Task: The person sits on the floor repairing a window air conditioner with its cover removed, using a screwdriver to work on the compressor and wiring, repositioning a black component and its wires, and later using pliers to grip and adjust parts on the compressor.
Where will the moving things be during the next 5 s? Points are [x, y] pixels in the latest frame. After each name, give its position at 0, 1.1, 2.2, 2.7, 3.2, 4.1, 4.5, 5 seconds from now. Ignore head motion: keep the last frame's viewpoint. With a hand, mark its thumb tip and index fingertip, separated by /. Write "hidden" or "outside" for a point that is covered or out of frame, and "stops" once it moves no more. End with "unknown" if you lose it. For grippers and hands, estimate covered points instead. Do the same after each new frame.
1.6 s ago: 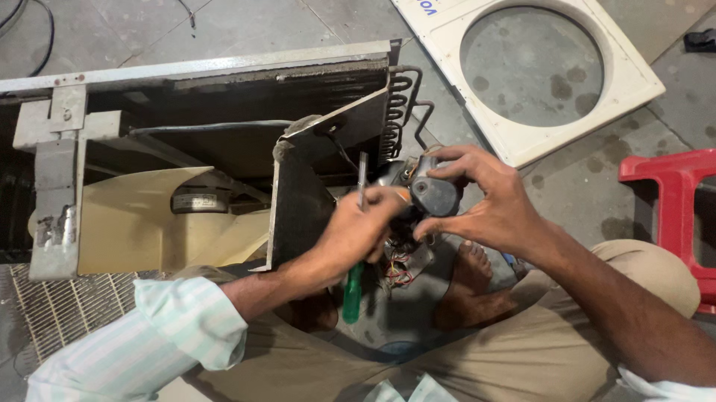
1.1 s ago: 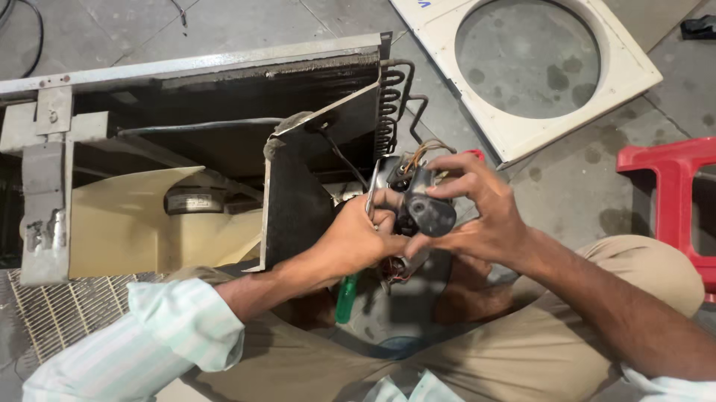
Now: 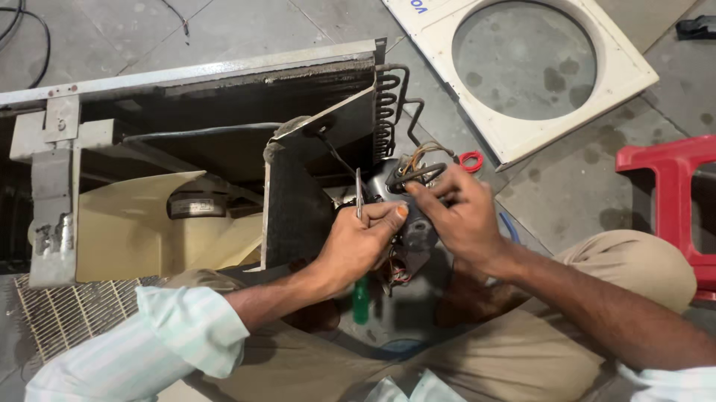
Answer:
green-handled screwdriver: [360, 246] [352, 240] [338, 226] [327, 226] [329, 228] [300, 283] [320, 265] [330, 263]
black plastic terminal cover: [416, 229] [399, 213] [383, 177] [372, 182] [376, 191] [365, 257] [381, 237] [389, 233]
left hand: [402, 212]/[415, 213] [396, 195]/[406, 199] [355, 174]/[352, 208] [348, 175]/[345, 207] [356, 185]/[351, 211] [334, 250]/[326, 282] [350, 229]/[347, 252] [359, 226]/[354, 251]
right hand: [416, 191]/[433, 201] [450, 148]/[451, 153] [492, 118]/[501, 86] [434, 193]/[428, 168] [366, 299]/[361, 285] [422, 305]/[412, 290] [326, 296]/[331, 283] [345, 305]/[335, 286]

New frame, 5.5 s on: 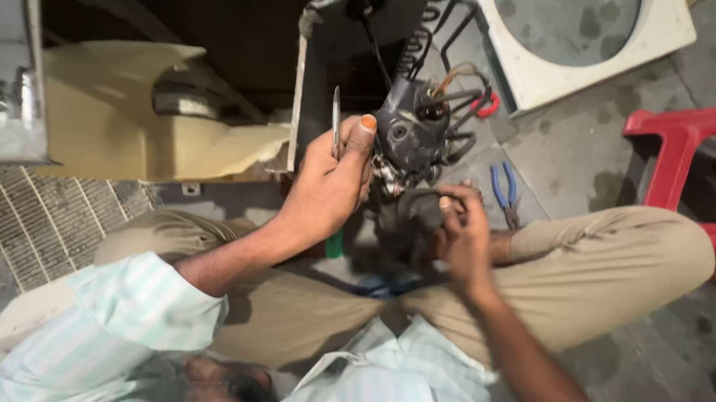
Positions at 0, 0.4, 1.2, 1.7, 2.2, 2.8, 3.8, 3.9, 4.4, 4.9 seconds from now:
green-handled screwdriver: [336, 172] [340, 178] [344, 166] [343, 162] [340, 164] [345, 162] [354, 168] [356, 168] [352, 172] [352, 163]
black plastic terminal cover: [405, 132] [409, 138] [419, 127] [422, 127] [421, 124] [423, 128] [429, 136] [434, 138] [434, 141] [433, 133]
dark gray cloth rag: [407, 223] [472, 117] [449, 124] [453, 126] [467, 81] hidden hidden [472, 70] hidden hidden
left hand: [367, 123]/[365, 164] [372, 128]/[370, 167] [379, 122]/[379, 162] [379, 118]/[375, 164] [376, 117]/[380, 162] [385, 122]/[406, 152] [391, 132]/[401, 164] [395, 132]/[404, 167] [396, 133]/[410, 169] [393, 129]/[414, 161]
right hand: [444, 209]/[448, 191] [474, 140]/[483, 120] [440, 136]/[459, 114] [411, 177]/[403, 153] [471, 115]/[484, 79] [417, 111]/[422, 88] [416, 84]/[415, 79] [498, 28]/[474, 34] [421, 165]/[434, 137] [417, 164]/[411, 147]

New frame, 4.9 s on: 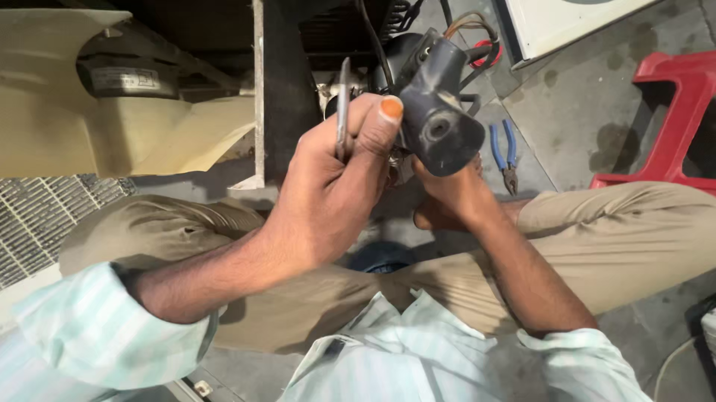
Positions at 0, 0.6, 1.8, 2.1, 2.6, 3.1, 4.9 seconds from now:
dark gray cloth rag: hidden hidden [423, 50] [419, 49] [412, 51] [393, 69] hidden
left hand: [389, 116]/[414, 151] [387, 129]/[410, 157] [384, 132]/[413, 158] [389, 125]/[411, 154] [387, 118]/[414, 141] [380, 123]/[394, 163] [379, 108]/[373, 160]
right hand: [412, 133]/[405, 114] [406, 125]/[400, 92] [397, 109]/[388, 79] [398, 120]/[389, 89] [386, 146]/[379, 117] [403, 138]/[406, 119] [678, 325]/[698, 299]

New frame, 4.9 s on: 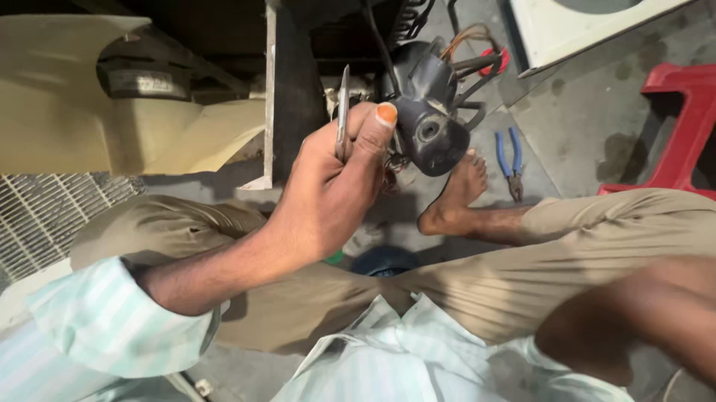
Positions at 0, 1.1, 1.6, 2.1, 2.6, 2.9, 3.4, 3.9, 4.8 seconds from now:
green-handled screwdriver: [339, 165] [356, 197] [359, 200] [361, 198] [359, 196] [358, 191] [350, 192] [353, 193] [352, 200]
black plastic terminal cover: [431, 132] [424, 149] [456, 31] [449, 47] [439, 53] [431, 57] [429, 60] [428, 61] [446, 64]
left hand: [384, 115]/[377, 165] [407, 149]/[402, 183] [415, 171]/[420, 175] [421, 171]/[428, 178] [420, 168]/[426, 171] [414, 164]/[418, 169] [405, 163]/[411, 165] [409, 166]/[413, 170] [410, 174]/[409, 176]
right hand: [679, 337]/[699, 310] [434, 186]/[442, 134] [457, 45]/[447, 5] [445, 66]/[435, 30] [437, 58]/[433, 39] [428, 59]/[430, 35] [445, 57]/[440, 41] [443, 58]/[440, 45] [442, 97]/[441, 50]

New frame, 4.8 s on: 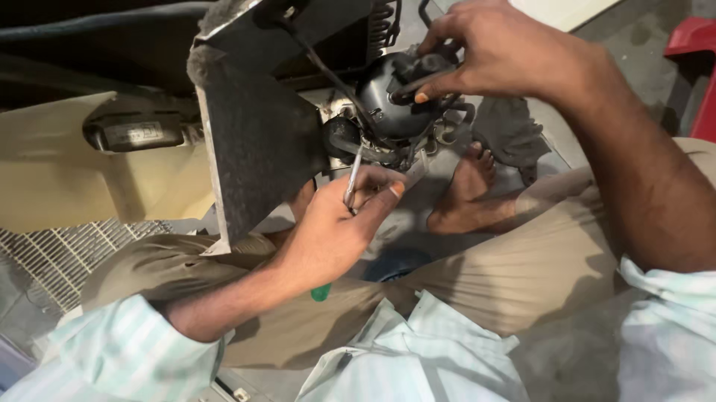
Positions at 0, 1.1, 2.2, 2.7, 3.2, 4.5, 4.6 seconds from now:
green-handled screwdriver: [341, 223] [356, 218] [358, 219] [356, 220] [353, 221] [361, 220] [361, 220]
black plastic terminal cover: [427, 69] [427, 71] [435, 54] [433, 40] [465, 36] [437, 86] [435, 81]
left hand: [396, 192]/[398, 192] [413, 196]/[421, 194] [410, 205]/[419, 196] [417, 201]/[423, 188] [411, 203]/[417, 193] [416, 206]/[425, 196] [414, 206]/[424, 196]
right hand: [426, 104]/[421, 55] [426, 93]/[417, 56] [426, 87]/[438, 40] [423, 72]/[432, 35] [474, 44]/[476, 44] [445, 83]/[452, 65] [436, 99]/[449, 66]

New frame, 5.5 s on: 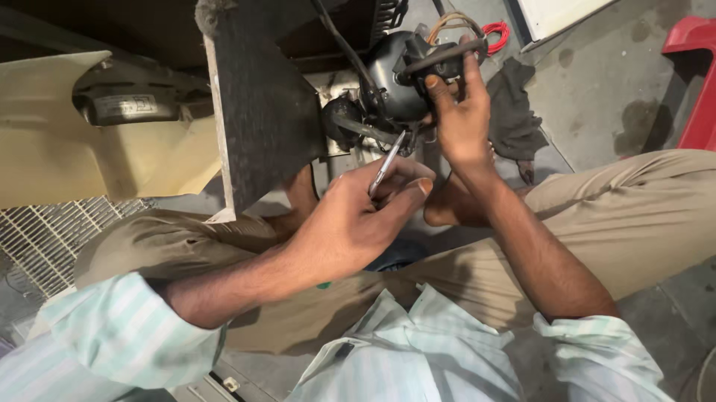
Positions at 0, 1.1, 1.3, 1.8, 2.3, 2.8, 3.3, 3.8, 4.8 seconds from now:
green-handled screwdriver: [364, 209] [369, 130] [374, 105] [379, 99] [379, 97] [373, 93] [381, 105] [382, 98] [406, 90]
black plastic terminal cover: [439, 60] [427, 56] [425, 47] [423, 37] [422, 41] [423, 41] [425, 43] [438, 38] [421, 45]
left hand: [423, 192]/[433, 183] [405, 95]/[396, 66] [403, 56]/[397, 38] [399, 41]/[407, 53] [402, 50]/[393, 26] [398, 47]/[402, 39] [409, 35]/[405, 41] [415, 39]/[414, 22] [429, 71]/[416, 30]
right hand: [430, 82]/[458, 44] [442, 66]/[438, 54] [448, 57]/[432, 56] [418, 65]/[429, 47] [415, 71]/[432, 29] [418, 74]/[430, 26] [422, 72]/[425, 44] [427, 63]/[433, 47] [431, 62]/[432, 43]

